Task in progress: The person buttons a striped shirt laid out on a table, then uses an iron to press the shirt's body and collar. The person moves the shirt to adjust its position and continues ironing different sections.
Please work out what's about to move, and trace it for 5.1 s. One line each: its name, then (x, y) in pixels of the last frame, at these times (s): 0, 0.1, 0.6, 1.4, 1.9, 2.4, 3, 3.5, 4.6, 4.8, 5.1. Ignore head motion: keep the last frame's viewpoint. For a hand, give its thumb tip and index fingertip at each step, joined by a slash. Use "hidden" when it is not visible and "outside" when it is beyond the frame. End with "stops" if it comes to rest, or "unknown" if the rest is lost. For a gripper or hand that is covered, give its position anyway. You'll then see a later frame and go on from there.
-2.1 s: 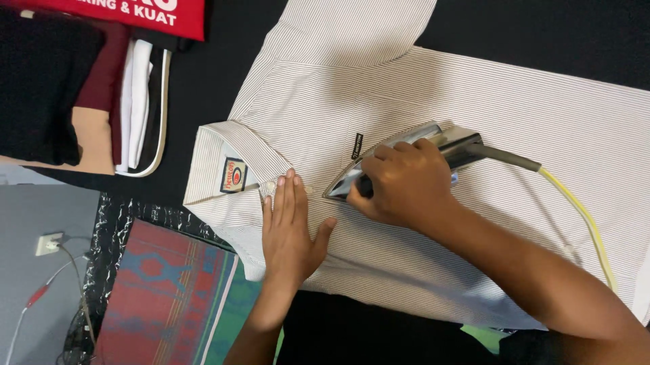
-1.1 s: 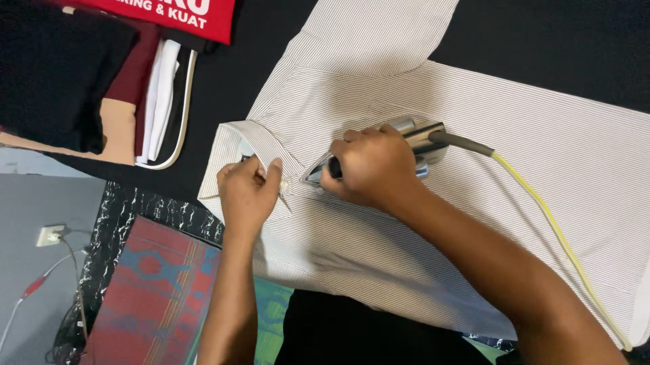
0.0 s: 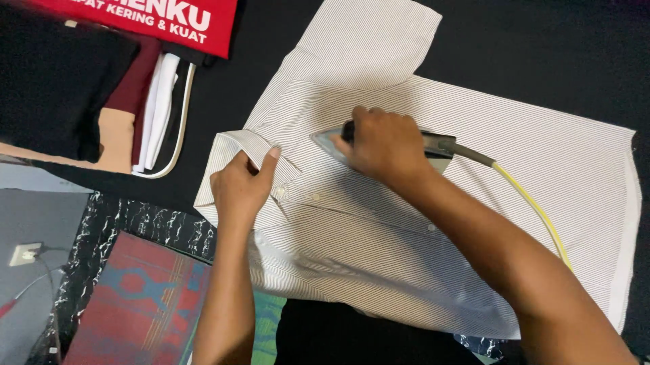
steam iron with yellow cord: (386, 148) (404, 138) (455, 140) (473, 125) (532, 151) (602, 180) (621, 200) (619, 198) (597, 216) (611, 212) (600, 207)
left hand: (277, 151)/(259, 178) (278, 152)/(259, 177) (299, 171)/(260, 163) (392, 150)/(357, 109) (391, 159)/(355, 119) (481, 156)/(458, 110) (482, 154)/(460, 106) (484, 152)/(461, 106) (475, 150)/(458, 103) stops
right hand: (331, 140)/(360, 128) (357, 125)/(386, 114) (415, 127)/(444, 117) (438, 99)/(466, 86) (493, 128)/(525, 117) (568, 150)/(605, 146) (598, 170)/(627, 164) (606, 187)/(642, 163) (571, 210)/(601, 195) (581, 197)/(617, 195) (576, 198)/(605, 185)

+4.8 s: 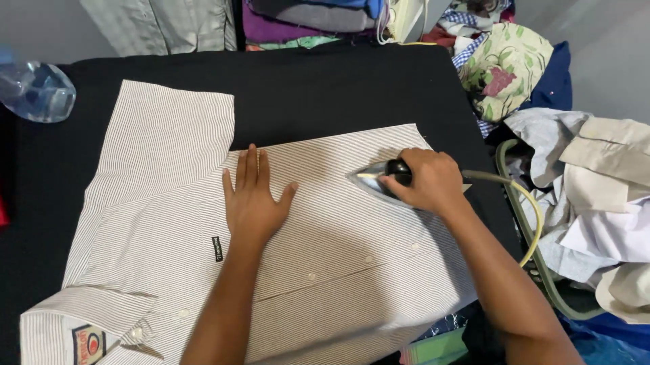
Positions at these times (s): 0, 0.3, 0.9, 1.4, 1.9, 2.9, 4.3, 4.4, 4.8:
steam iron with yellow cord: (404, 179) (397, 179) (413, 160) (427, 158) (429, 157) (423, 214) (412, 170) (419, 163) (395, 180)
left hand: (297, 184)/(264, 154) (298, 184)/(264, 155) (298, 187)/(260, 158) (299, 188)/(259, 160) (291, 190)/(257, 159) stops
right hand: (383, 179)/(401, 166) (381, 181)/(391, 163) (404, 151)/(418, 140) (421, 146)/(436, 136) (423, 139)/(446, 134) (410, 212)/(421, 192) (404, 161)/(421, 155) (409, 148)/(428, 144) (377, 178)/(395, 171)

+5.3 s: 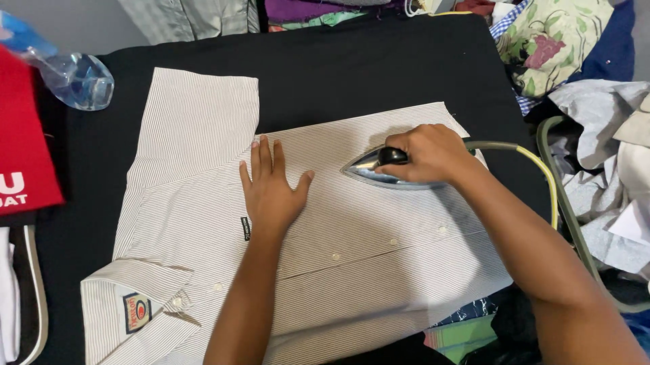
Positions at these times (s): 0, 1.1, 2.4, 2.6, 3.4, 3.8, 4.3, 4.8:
steam iron with yellow cord: (401, 165) (364, 150) (249, 193) (237, 200) (206, 217) (186, 228) (171, 231) (167, 230)
left hand: (314, 172)/(278, 144) (294, 192)/(258, 166) (132, 237)/(107, 226) (106, 246)/(85, 249) (108, 245)/(113, 253) (102, 258)/(95, 253) (96, 282)/(81, 271) (93, 280)/(84, 272)
right hand: (377, 172)/(400, 161) (336, 146)/(353, 131) (221, 201)/(233, 181) (207, 214)/(217, 190) (172, 238)/(185, 213) (150, 253)/(162, 227) (133, 255)/(144, 228) (130, 256)/(143, 231)

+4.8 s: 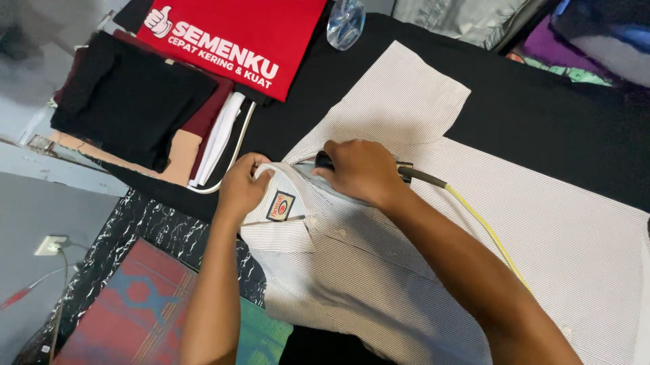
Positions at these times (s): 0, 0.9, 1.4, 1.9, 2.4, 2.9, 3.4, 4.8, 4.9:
steam iron with yellow cord: (350, 172) (357, 169) (339, 168) (333, 165) (332, 167) (332, 170) (332, 169) (336, 165) (338, 158)
left hand: (271, 174)/(269, 164) (292, 171)/(291, 191) (284, 177)/(284, 192) (287, 173)/(288, 188) (289, 173)/(292, 191) (279, 169)/(289, 189) (272, 171)/(287, 184) (279, 193)/(279, 192) (272, 192)/(280, 191)
right hand: (320, 174)/(333, 162) (331, 161)/(345, 150) (311, 168)/(322, 152) (306, 165)/(313, 149) (305, 167)/(313, 147) (306, 164)/(317, 151) (306, 164)/(317, 151) (318, 141)/(332, 135) (322, 134)/(340, 129)

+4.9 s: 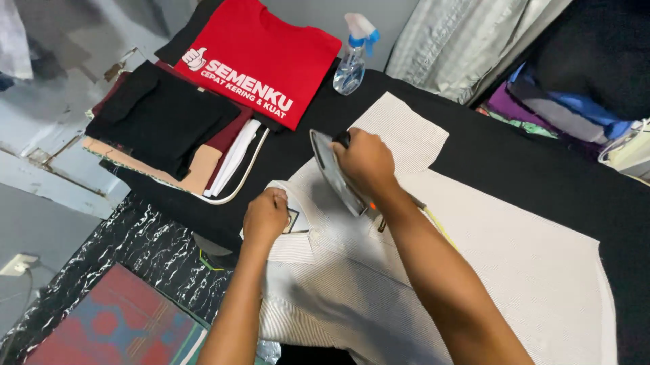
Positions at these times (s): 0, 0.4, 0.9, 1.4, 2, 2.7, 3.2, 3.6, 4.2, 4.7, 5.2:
steam iron with yellow cord: (345, 170) (370, 185) (370, 183) (363, 186) (374, 174) (373, 188) (427, 186) (450, 154) (444, 131) (436, 136) (427, 116)
left hand: (278, 199)/(284, 200) (298, 171)/(290, 165) (310, 164)/(300, 166) (305, 168)/(297, 169) (304, 172)/(290, 175) (306, 162)/(282, 164) (363, 154)/(357, 133) (401, 148)/(387, 124) (407, 135)/(393, 108) (357, 142)/(355, 119) (351, 141)/(352, 117)
right hand: (334, 148)/(349, 147) (354, 170)/(364, 167) (353, 173)/(365, 166) (339, 184)/(348, 175) (358, 164)/(369, 156) (356, 177)/(365, 169) (424, 165)/(434, 164) (440, 134)/(450, 133) (433, 114)/(444, 110) (421, 124)/(430, 123) (419, 96)/(431, 95)

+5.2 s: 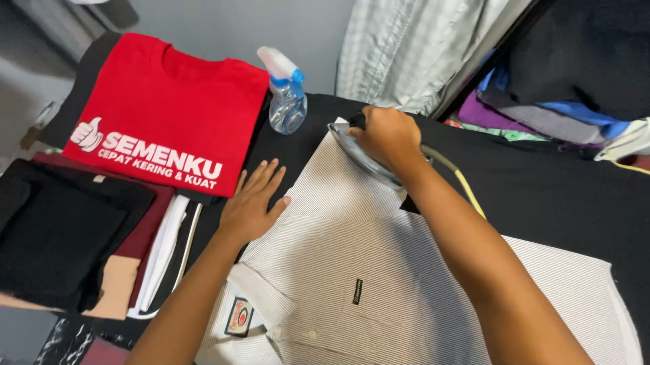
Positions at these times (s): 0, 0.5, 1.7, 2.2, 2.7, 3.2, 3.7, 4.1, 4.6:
steam iron with yellow cord: (368, 152) (368, 144) (335, 188) (345, 170) (359, 150) (369, 145) (368, 148) (371, 138) (372, 140)
right hand: (353, 133)/(368, 127) (354, 124)/(370, 119) (313, 190)/(320, 173) (325, 160)/(337, 147) (345, 132)/(357, 123) (350, 122)/(370, 116) (352, 132)/(363, 124) (356, 115)/(372, 108) (351, 119)/(371, 115)

